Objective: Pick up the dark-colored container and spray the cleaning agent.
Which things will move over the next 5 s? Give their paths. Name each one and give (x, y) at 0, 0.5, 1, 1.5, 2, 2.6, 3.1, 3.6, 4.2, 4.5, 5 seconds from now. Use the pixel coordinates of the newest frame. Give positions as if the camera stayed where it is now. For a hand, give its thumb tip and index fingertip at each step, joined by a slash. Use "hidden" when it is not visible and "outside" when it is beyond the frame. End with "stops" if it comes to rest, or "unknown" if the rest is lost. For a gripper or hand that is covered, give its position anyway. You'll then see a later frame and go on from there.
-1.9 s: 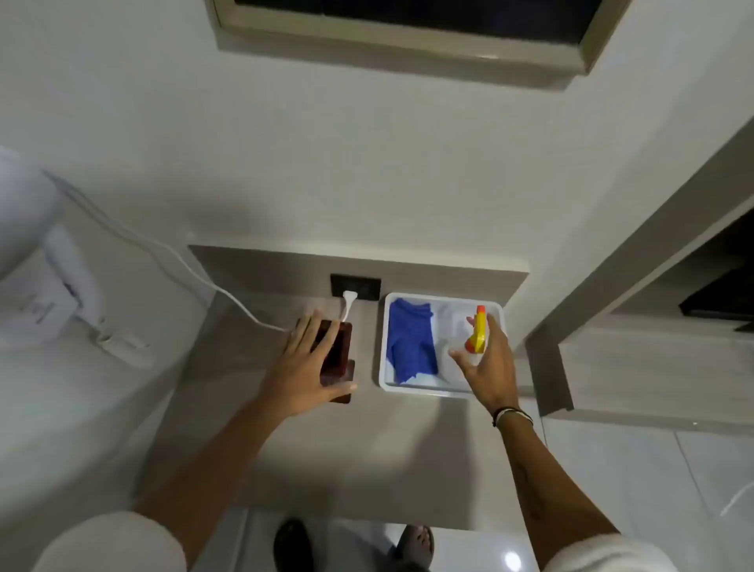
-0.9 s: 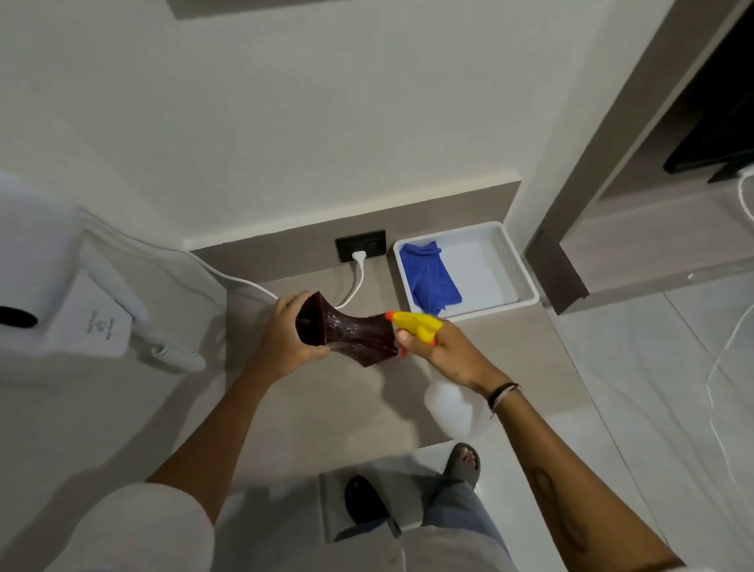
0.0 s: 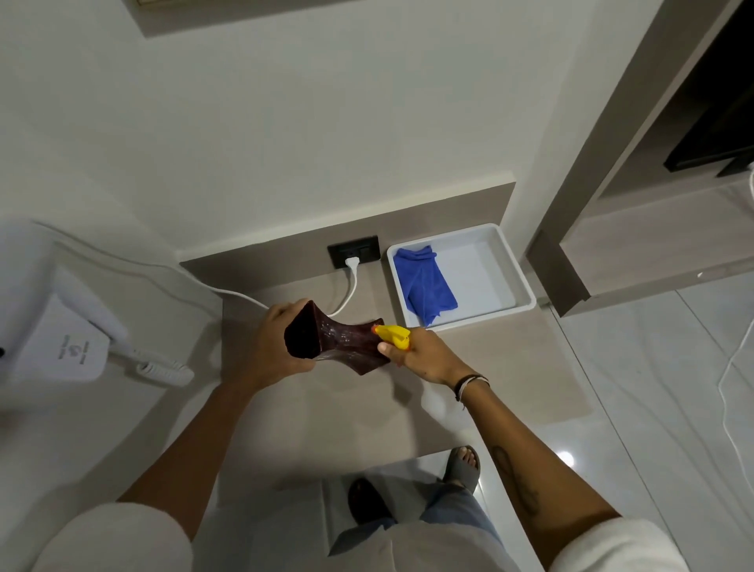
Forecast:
dark red vase-shaped container: (337, 339) (328, 339) (335, 340) (334, 343) (332, 336) (334, 335) (338, 331) (327, 328) (332, 324) (338, 323) (334, 337)
spray bottle with yellow trigger head: (422, 369) (401, 372) (426, 372) (418, 374) (414, 367) (404, 367) (432, 364) (394, 361) (404, 355) (434, 357) (422, 362)
left hand: (312, 367)/(305, 304) (317, 324)/(297, 307) (319, 349)/(298, 304) (319, 330)/(300, 327) (313, 311)/(292, 301) (313, 363)/(297, 307) (318, 337)/(300, 306) (315, 313)/(302, 308) (317, 349)/(297, 296) (316, 353)/(304, 299) (320, 317)/(295, 325)
right hand: (381, 342)/(378, 332) (352, 349)/(355, 341) (386, 348)/(387, 339) (375, 351)/(379, 344) (364, 351)/(375, 344) (355, 346)/(362, 341) (391, 342)/(401, 345) (347, 340)/(358, 336) (356, 340)/(368, 338) (385, 341)/(401, 337) (374, 348)/(385, 342)

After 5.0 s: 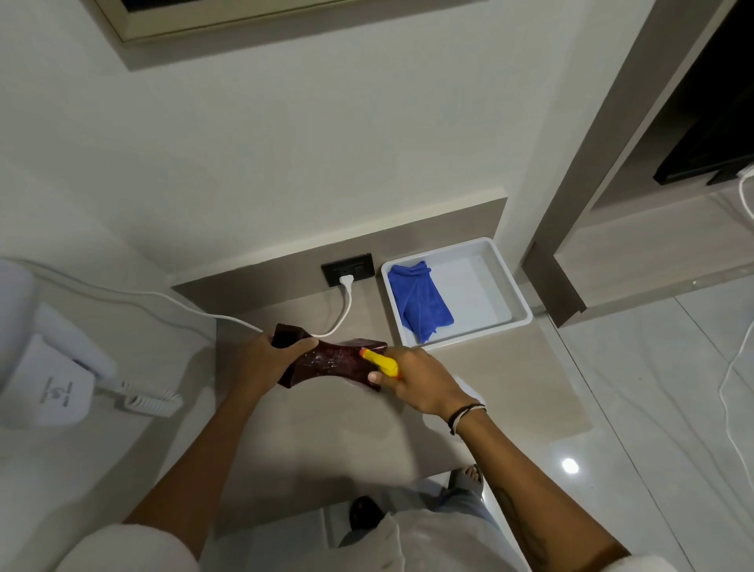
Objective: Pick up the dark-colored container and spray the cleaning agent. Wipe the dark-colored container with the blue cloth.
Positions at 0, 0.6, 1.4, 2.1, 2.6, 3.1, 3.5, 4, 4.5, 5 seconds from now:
dark red vase-shaped container: (329, 360) (327, 361) (337, 353) (339, 348) (335, 348) (332, 351) (326, 363) (311, 369) stops
spray bottle with yellow trigger head: (418, 383) (431, 394) (480, 276) (476, 281) stops
blue cloth: (419, 301) (419, 301) (419, 301) (419, 301) (419, 301) (412, 286) (397, 333) (365, 352) (359, 357) (378, 354)
left hand: (314, 341)/(289, 349) (312, 338)/(290, 358) (350, 379)/(318, 323) (352, 378)/(320, 323) (350, 373)/(318, 323) (341, 376)/(319, 320) (313, 389)/(292, 333) (301, 403)/(283, 346) (301, 402)/(281, 345) (301, 387)/(279, 355)
right hand: (368, 372)/(380, 365) (379, 385)/(398, 375) (460, 270)/(466, 257) (455, 267)/(479, 232) (402, 318)/(399, 276) (415, 310)/(406, 277) (410, 351)/(404, 318) (378, 393)/(368, 345) (361, 397)/(350, 347) (388, 377)/(385, 335)

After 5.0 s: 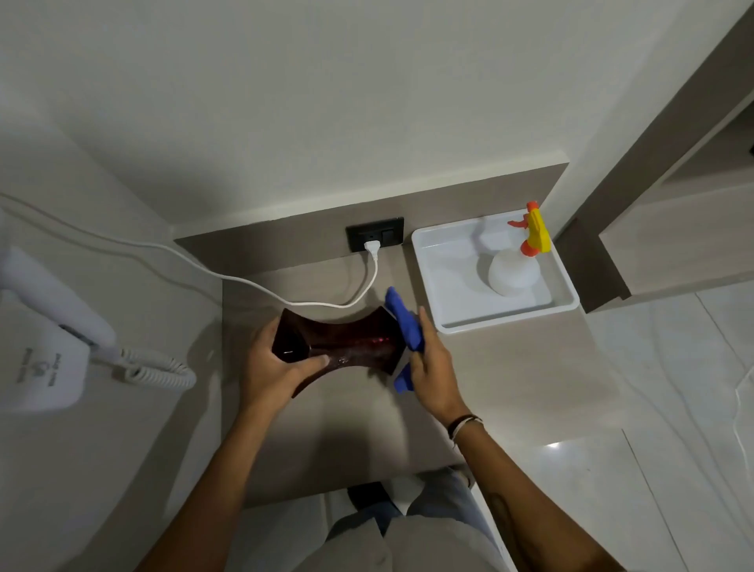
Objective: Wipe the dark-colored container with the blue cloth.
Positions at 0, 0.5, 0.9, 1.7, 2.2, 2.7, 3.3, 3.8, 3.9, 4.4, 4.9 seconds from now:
dark red vase-shaped container: (341, 343) (348, 348) (367, 345) (339, 344) (349, 346) (348, 351) (372, 348) (350, 341) stops
blue cloth: (408, 331) (408, 332) (337, 342) (364, 335) (418, 348) (403, 317) (338, 336) (421, 346) (418, 346) (401, 326) (397, 327)
left hand: (328, 364)/(303, 327) (345, 393)/(304, 318) (340, 382)/(323, 331) (342, 381)/(312, 321) (334, 364)/(314, 331) (338, 395)/(315, 316) (334, 379)/(312, 329) (333, 369)/(316, 331) (333, 349)/(312, 323) (344, 374)/(302, 309) (346, 377)/(311, 316)
right hand: (422, 358)/(421, 311) (421, 358)/(421, 312) (353, 397)/(329, 334) (373, 388)/(363, 326) (429, 357)/(421, 319) (409, 359)/(409, 308) (353, 394)/(338, 329) (434, 365)/(425, 325) (432, 359)/(418, 320) (414, 352)/(413, 306) (401, 367)/(394, 318)

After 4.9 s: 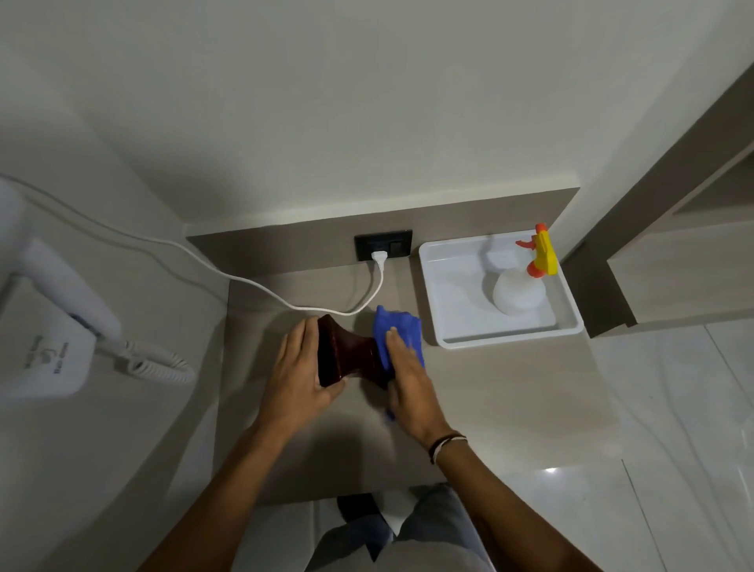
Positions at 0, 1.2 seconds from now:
dark red vase-shaped container: (353, 354) (373, 331)
blue cloth: (398, 339) (455, 261)
left hand: (343, 385)/(313, 322) (395, 363)/(356, 291)
right hand: (399, 379)/(396, 330) (462, 289)/(456, 258)

